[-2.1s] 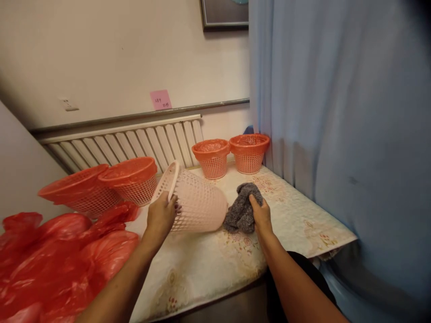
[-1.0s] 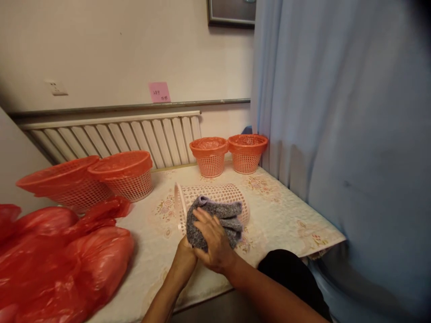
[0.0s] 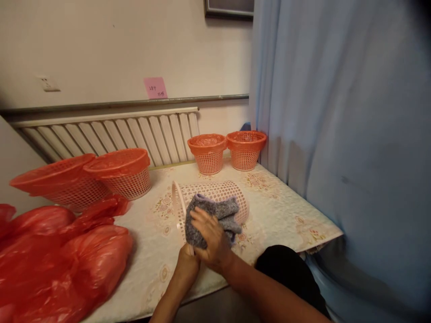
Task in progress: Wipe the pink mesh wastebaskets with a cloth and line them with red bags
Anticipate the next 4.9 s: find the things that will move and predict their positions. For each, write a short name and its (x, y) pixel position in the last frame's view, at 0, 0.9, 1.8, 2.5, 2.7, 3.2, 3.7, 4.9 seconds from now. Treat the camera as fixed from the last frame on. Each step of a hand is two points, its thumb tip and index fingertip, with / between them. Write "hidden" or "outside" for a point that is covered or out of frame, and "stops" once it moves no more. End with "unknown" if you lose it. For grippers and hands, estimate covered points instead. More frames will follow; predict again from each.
pink mesh wastebasket: (209, 197) (207, 215) (205, 208) (204, 217) (207, 207) (205, 221) (206, 220) (209, 219)
gray cleaning cloth: (212, 218) (239, 212) (216, 218) (234, 211) (213, 219) (236, 216) (240, 217) (242, 218)
left hand: (207, 244)/(207, 238) (212, 253)/(211, 243) (215, 244)/(215, 233) (209, 260)/(217, 246) (212, 259)/(216, 243) (208, 267)/(217, 252) (208, 240)/(207, 225) (210, 263)/(215, 248)
right hand: (198, 239)/(193, 220) (239, 195)/(241, 185) (205, 230)/(197, 212) (225, 209)/(223, 192) (198, 241)/(194, 223) (233, 197)/(234, 184) (239, 198)/(241, 187) (243, 196)/(246, 186)

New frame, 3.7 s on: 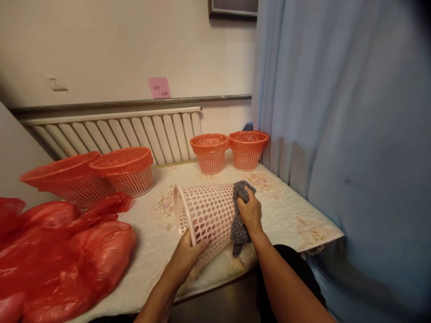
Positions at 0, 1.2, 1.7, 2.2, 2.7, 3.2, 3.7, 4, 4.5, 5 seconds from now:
pink mesh wastebasket: (207, 217) (210, 216) (207, 217) (208, 217) (209, 218) (213, 205) (209, 219) (208, 217) (211, 206) (208, 218)
gray cleaning cloth: (240, 215) (243, 217) (239, 213) (215, 223) (244, 217) (210, 229) (240, 218) (240, 219) (212, 227) (239, 219)
left hand: (209, 237)/(208, 223) (211, 259)/(216, 245) (207, 233)/(208, 223) unknown
right hand: (240, 197)/(243, 186) (244, 195)/(247, 185) (237, 202)/(237, 188) (206, 234)/(196, 216) (246, 194)/(249, 185) (196, 243)/(190, 224) (241, 195)/(244, 184) (243, 197)/(247, 186) (202, 241)/(193, 223) (240, 196)/(242, 185)

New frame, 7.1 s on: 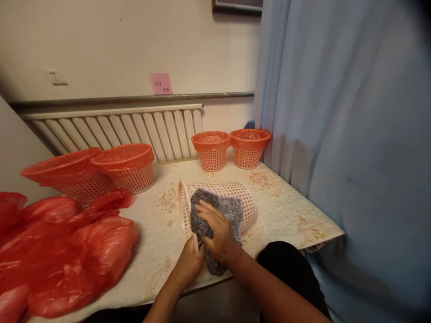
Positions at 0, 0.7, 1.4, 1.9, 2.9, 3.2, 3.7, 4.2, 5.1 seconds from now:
gray cleaning cloth: (217, 222) (245, 218) (217, 219) (240, 216) (242, 215) (242, 214) (236, 209) (231, 214) (213, 216)
right hand: (208, 233)/(196, 215) (252, 194)/(253, 188) (207, 235)/(198, 217) (243, 197)/(244, 184) (247, 197)/(249, 185) (245, 198)/(247, 186) (232, 205)/(230, 190) (228, 206)/(225, 189) (205, 234)/(196, 216)

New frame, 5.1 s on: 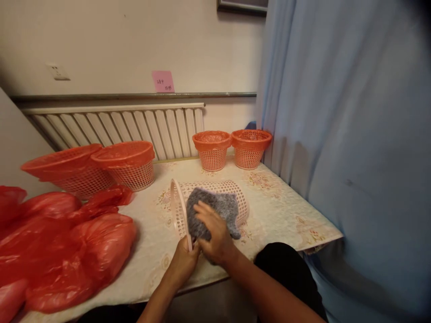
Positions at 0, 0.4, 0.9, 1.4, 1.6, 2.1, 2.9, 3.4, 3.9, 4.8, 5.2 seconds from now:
gray cleaning cloth: (213, 215) (232, 215) (236, 216) (208, 218) (224, 217) (231, 213) (240, 218) (237, 214) (215, 221) (211, 223) (236, 217)
right hand: (204, 233)/(195, 215) (229, 202)/(227, 186) (240, 198)/(242, 187) (197, 240)/(185, 222) (220, 209)/(215, 191) (222, 213)/(218, 194) (245, 196)/(245, 186) (237, 201)/(236, 187) (209, 229)/(197, 211) (196, 243)/(188, 224) (239, 199)/(240, 186)

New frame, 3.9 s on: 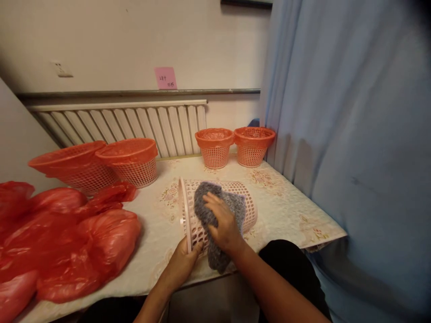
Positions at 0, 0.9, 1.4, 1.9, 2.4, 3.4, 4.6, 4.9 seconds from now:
gray cleaning cloth: (220, 218) (216, 220) (240, 214) (240, 213) (214, 219) (215, 218) (240, 214) (219, 216)
left hand: (205, 241)/(207, 231) (207, 248)/(211, 241) (205, 249)/(209, 243) (203, 228)/(204, 223) (205, 237)/(207, 235) (205, 246)/(210, 245) (207, 229)/(207, 220) (208, 235)/(211, 228)
right hand: (213, 225)/(202, 207) (201, 239)/(192, 220) (242, 196)/(244, 183) (245, 197)/(246, 184) (204, 235)/(194, 217) (206, 231)/(200, 213) (243, 197)/(245, 185) (213, 224)/(206, 207)

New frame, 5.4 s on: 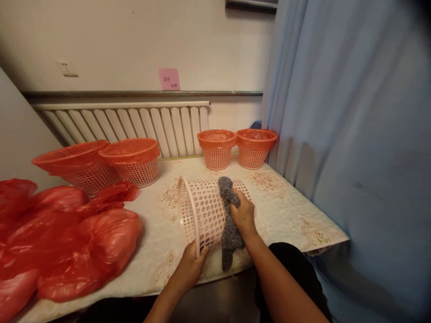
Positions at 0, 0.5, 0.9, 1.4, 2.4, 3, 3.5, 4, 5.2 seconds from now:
pink mesh wastebasket: (210, 211) (209, 212) (214, 208) (208, 212) (205, 213) (203, 215) (202, 213) hidden (204, 216)
gray cleaning cloth: (230, 219) (239, 210) (217, 217) (237, 216) (211, 223) (231, 221) (231, 215) (208, 224) (219, 220)
left hand: (210, 243)/(214, 236) (207, 249)/(213, 243) stops
right hand: (234, 203)/(231, 189) (235, 205)/(233, 190) (203, 233)/(197, 215) (242, 198)/(243, 186) (201, 239)/(194, 223) (236, 202)/(235, 187) (235, 204)/(234, 189) (205, 236)/(194, 221) (223, 215)/(214, 200)

